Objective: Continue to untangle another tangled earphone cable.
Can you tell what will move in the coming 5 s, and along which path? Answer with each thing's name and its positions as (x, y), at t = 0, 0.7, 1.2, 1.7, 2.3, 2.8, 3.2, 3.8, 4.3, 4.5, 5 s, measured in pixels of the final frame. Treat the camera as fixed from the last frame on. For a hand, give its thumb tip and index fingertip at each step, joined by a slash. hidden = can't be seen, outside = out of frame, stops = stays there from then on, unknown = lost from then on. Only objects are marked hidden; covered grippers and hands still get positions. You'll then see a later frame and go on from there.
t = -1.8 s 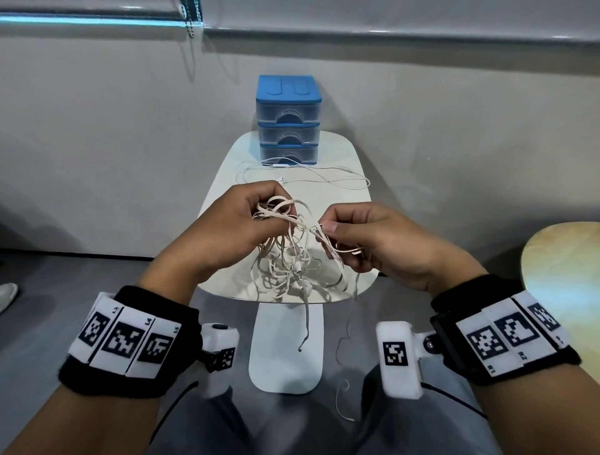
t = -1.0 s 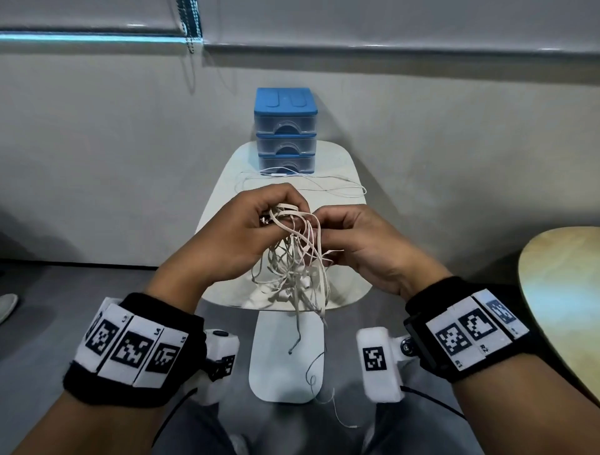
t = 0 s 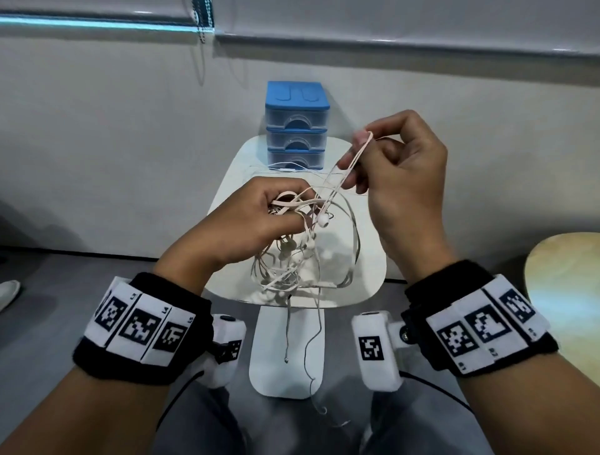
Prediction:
tangled bundle of white earphones: (295, 244) (278, 259) (281, 242) (280, 255) (267, 201) (260, 212) (260, 208) (275, 209) (277, 212) (276, 215) (263, 216)
single white earphone cable: (352, 167) (357, 132) (320, 195) (340, 125) (348, 154) (437, 110) (374, 98) (350, 149) (451, 84) (461, 98) (338, 207)
left hand: (306, 222)/(315, 217) (311, 207)/(307, 220) (324, 176)/(312, 196) (317, 208)/(305, 216) (324, 144)/(306, 150) (305, 149)/(294, 171) (309, 156)/(294, 164) (330, 157)/(317, 165) (327, 168)/(309, 176) (323, 169)/(311, 178) (318, 159)/(306, 170)
right hand: (360, 136)/(365, 143) (358, 100)/(375, 95) (363, 173)/(353, 131) (376, 83)/(362, 102) (340, 119)/(339, 152) (439, 36)/(430, 70) (384, 64)/(381, 82) (323, 126)/(342, 136) (488, 24)/(474, 42) (510, 37)/(487, 60) (317, 216)/(325, 216)

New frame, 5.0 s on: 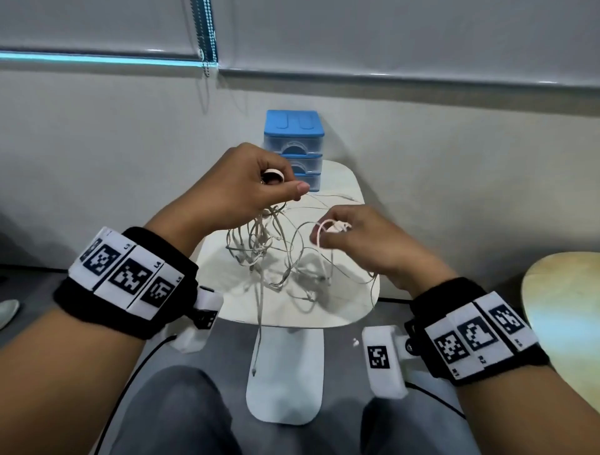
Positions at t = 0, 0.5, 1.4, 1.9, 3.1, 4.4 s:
tangled bundle of white earphones: (258, 239) (264, 225) (285, 224) (267, 224) (309, 246) (309, 246)
single white earphone cable: (330, 230) (376, 164) (343, 150) (418, 112) (344, 241) (331, 156)
left hand: (310, 185)/(299, 196) (332, 200)/(314, 197) (350, 190)/(337, 205) (314, 191)/(307, 194) (272, 203)/(283, 204) (333, 157)/(351, 159)
right hand: (310, 238)/(318, 238) (368, 153)/(366, 170) (347, 120)/(341, 141) (427, 76)/(415, 91) (334, 227)/(333, 213) (396, 36)/(378, 11)

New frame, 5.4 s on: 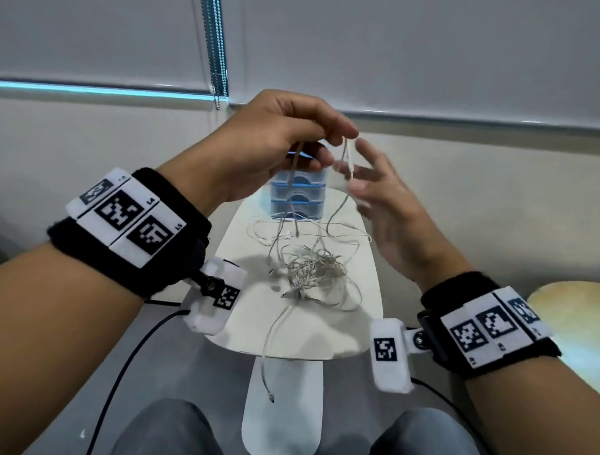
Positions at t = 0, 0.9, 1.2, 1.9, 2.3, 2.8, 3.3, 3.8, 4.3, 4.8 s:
tangled bundle of white earphones: (314, 272) (314, 272) (314, 272) (314, 272) (310, 270) (318, 280) (312, 284) (295, 270) (286, 271) (285, 276)
single white earphone cable: (323, 174) (303, 225) (297, 230) (324, 243) stops
left hand: (320, 137)/(348, 136) (271, 236)/(267, 239) (265, 248)/(260, 246) (269, 237)/(276, 217) (312, 284)/(311, 247) (326, 291)/(303, 282) (316, 266)/(312, 267) (292, 267)/(279, 248) (283, 282)/(271, 241) (281, 287)/(269, 245)
right hand: (346, 189)/(349, 145) (329, 223)/(330, 229) (328, 241)/(323, 230) (326, 240)/(324, 219) (315, 301)/(317, 276) (333, 307)/(331, 301) (336, 300)/(342, 280) (326, 299)/(330, 297) (303, 326)/(309, 333) (314, 326)/(316, 319)

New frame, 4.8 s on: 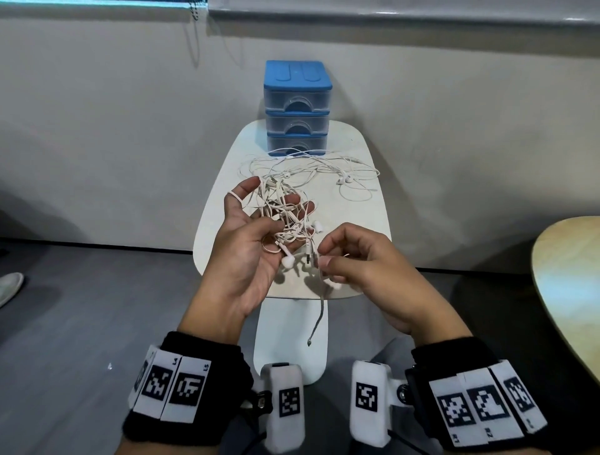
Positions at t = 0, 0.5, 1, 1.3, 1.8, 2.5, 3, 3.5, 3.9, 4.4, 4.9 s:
tangled bundle of white earphones: (286, 214) (292, 217) (296, 221) (297, 216) (304, 224) (310, 218) (314, 207) (317, 214) (316, 219) (318, 208) (294, 210)
left hand: (282, 225)/(266, 179) (290, 225)/(272, 180) (300, 222)/(278, 183) (308, 222)/(285, 173) (301, 208)/(291, 170) (306, 202)/(296, 152) (306, 187)/(304, 146) (323, 186)/(310, 147) (316, 189)/(310, 150) (316, 210)/(327, 191) (282, 198)/(290, 195)
right hand: (319, 266)/(321, 258) (321, 260)/(322, 264) (333, 240)/(331, 236) (313, 207)/(306, 201) (312, 205)/(305, 201) (313, 202)/(319, 206) (329, 195)/(331, 196) (337, 192)/(336, 201) (319, 196)/(328, 204) (373, 113)/(376, 120) (373, 218)/(393, 216)

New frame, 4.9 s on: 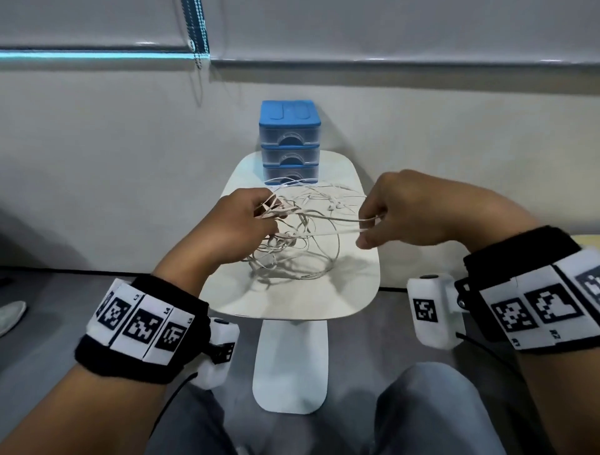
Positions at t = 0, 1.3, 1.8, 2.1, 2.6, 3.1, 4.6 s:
tangled bundle of white earphones: (286, 235) (277, 230) (274, 226) (278, 225) (246, 218) (280, 232) (265, 257)
left hand: (273, 224)/(281, 221) (268, 219)/(290, 200) (263, 207)/(284, 192) (266, 204)/(281, 193) (228, 198)/(241, 182) (285, 213)/(290, 205) (288, 210)/(288, 215)
right hand: (355, 241)/(373, 239) (442, 137)/(435, 161) (435, 162)/(449, 184) (388, 209)/(394, 211) (369, 294)/(365, 272) (321, 207)/(322, 218) (350, 159)/(337, 185)

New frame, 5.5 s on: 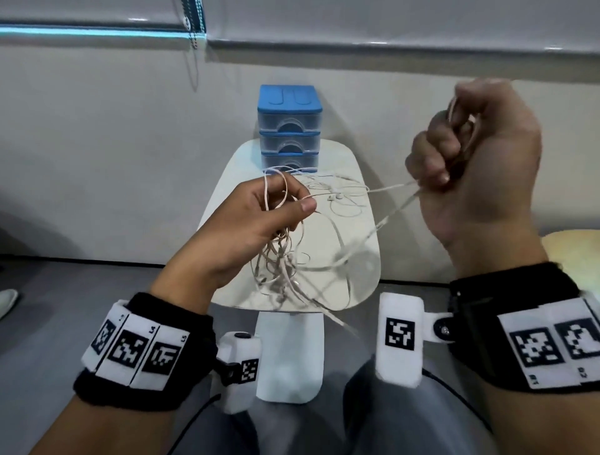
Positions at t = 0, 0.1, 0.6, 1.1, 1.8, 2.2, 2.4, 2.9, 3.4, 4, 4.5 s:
tangled bundle of white earphones: (281, 253) (281, 254) (272, 263) (258, 254) (275, 248) (285, 257) (289, 257) (293, 259) (288, 252) (302, 258) (302, 260)
left hand: (311, 204)/(305, 210) (311, 201)/(306, 207) (310, 221)/(299, 232) (283, 211)/(280, 213) (283, 196)/(290, 189) (290, 220)/(293, 203) (288, 236)/(295, 205) (275, 245)/(286, 204) (289, 232)/(281, 187) (304, 229)/(298, 157) (307, 235)/(292, 155)
right hand: (448, 96)/(462, 121) (380, 125)/(395, 138) (329, 200)/(334, 211) (375, 188)/(394, 200) (302, 237)/(311, 240) (308, 260)/(312, 254) (311, 258)/(312, 256) (315, 255)/(326, 236) (303, 250)/(311, 231) (305, 210)/(299, 211) (300, 219)/(296, 213)

